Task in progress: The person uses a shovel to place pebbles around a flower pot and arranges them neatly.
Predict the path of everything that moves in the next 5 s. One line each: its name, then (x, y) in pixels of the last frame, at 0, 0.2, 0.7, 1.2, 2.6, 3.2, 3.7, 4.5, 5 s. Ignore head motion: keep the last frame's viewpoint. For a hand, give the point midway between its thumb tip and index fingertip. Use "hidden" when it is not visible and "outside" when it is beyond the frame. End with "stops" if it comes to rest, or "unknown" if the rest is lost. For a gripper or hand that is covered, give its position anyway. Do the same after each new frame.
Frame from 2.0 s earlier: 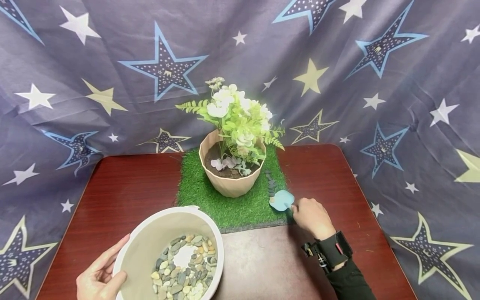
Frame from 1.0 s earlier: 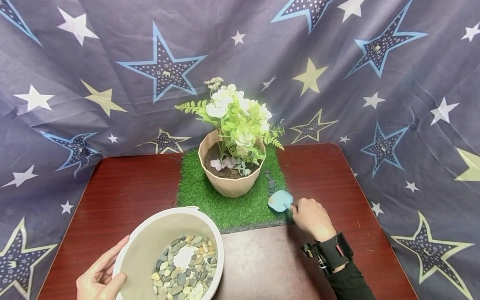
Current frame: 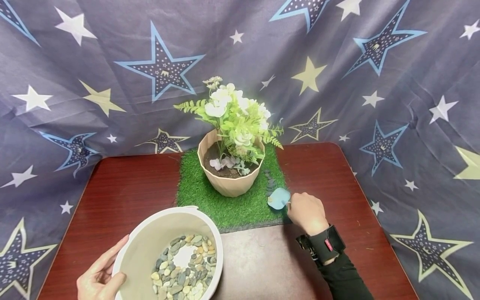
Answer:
small light blue shovel: (281, 199) (282, 198) (281, 198) (281, 196) (283, 190) (207, 227) (166, 262) (173, 245) (174, 250)
right hand: (283, 209) (283, 207) (282, 207) (281, 206) (283, 201) (222, 224) (180, 251) stops

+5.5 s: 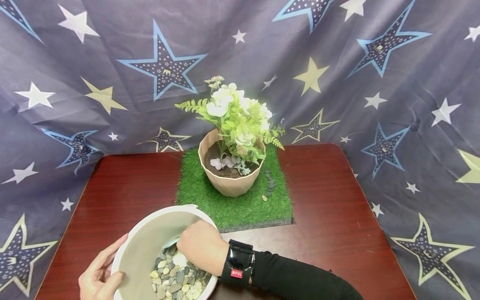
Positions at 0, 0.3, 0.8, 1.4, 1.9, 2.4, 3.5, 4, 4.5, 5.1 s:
white plastic bucket of pebbles: (167, 255) (168, 255) (167, 255) (169, 255) (167, 254) (167, 255) (167, 253) (143, 254) (129, 250) (128, 250)
small light blue shovel: (171, 243) (176, 243) (179, 264) (179, 278) (175, 276) (167, 272) (209, 230) (255, 215) (273, 217) (272, 214)
scoop of gray and cream pebbles: hidden hidden hidden hidden (168, 283) (153, 278) (191, 230) (241, 209) (264, 207) (264, 206)
left hand: (116, 254) (116, 255) (116, 254) (117, 254) (117, 252) (117, 253) (116, 252) (92, 255) (77, 257) (76, 258)
right hand: (183, 246) (182, 252) (185, 261) (185, 264) (182, 264) (178, 263) (223, 226) (264, 219) (276, 224) (273, 221)

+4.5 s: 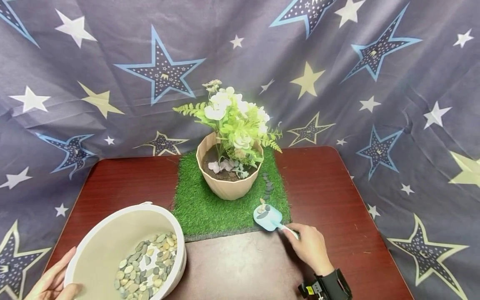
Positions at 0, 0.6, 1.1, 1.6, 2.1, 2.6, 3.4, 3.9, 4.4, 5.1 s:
small light blue shovel: (271, 220) (271, 217) (271, 216) (272, 216) (273, 217) (274, 220) (269, 224) (268, 224) (260, 226) (261, 222)
right hand: (274, 227) (271, 223) (273, 225) (275, 226) (276, 226) (275, 230) (269, 230) (268, 231) (260, 233) (263, 231)

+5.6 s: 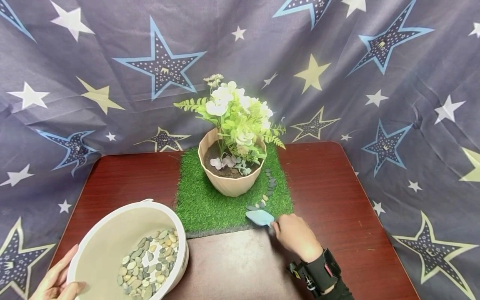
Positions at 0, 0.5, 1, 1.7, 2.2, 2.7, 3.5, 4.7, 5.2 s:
white plastic bucket of pebbles: (127, 253) (128, 252) (128, 253) (128, 252) (137, 258) (149, 259) (154, 260) (153, 257) (133, 255)
small light blue shovel: (263, 219) (263, 220) (261, 216) (167, 244) (152, 261) (156, 261) (164, 268) (150, 274) (157, 257)
scoop of gray and beige pebbles: hidden hidden hidden hidden hidden hidden hidden (131, 274) (137, 251)
left hand: (74, 262) (74, 262) (74, 263) (71, 268) (77, 282) (92, 276) (99, 280) (105, 274) (76, 278)
right hand: (266, 227) (265, 230) (263, 224) (181, 239) (164, 247) (165, 249) (177, 266) (169, 270) (184, 255)

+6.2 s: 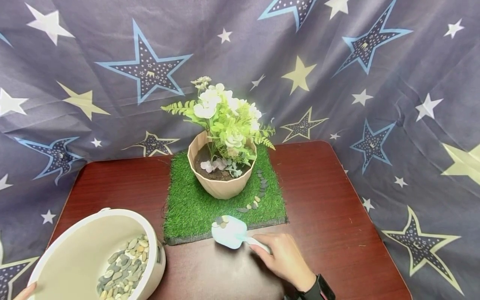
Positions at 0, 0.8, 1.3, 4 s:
white plastic bucket of pebbles: (96, 260) (85, 254) (85, 254) hidden
small light blue shovel: (235, 234) (239, 228) (238, 224) (238, 222)
scoop of gray and beige pebbles: (221, 221) (229, 216) (230, 215) (233, 212)
left hand: (26, 290) (15, 289) (18, 287) unknown

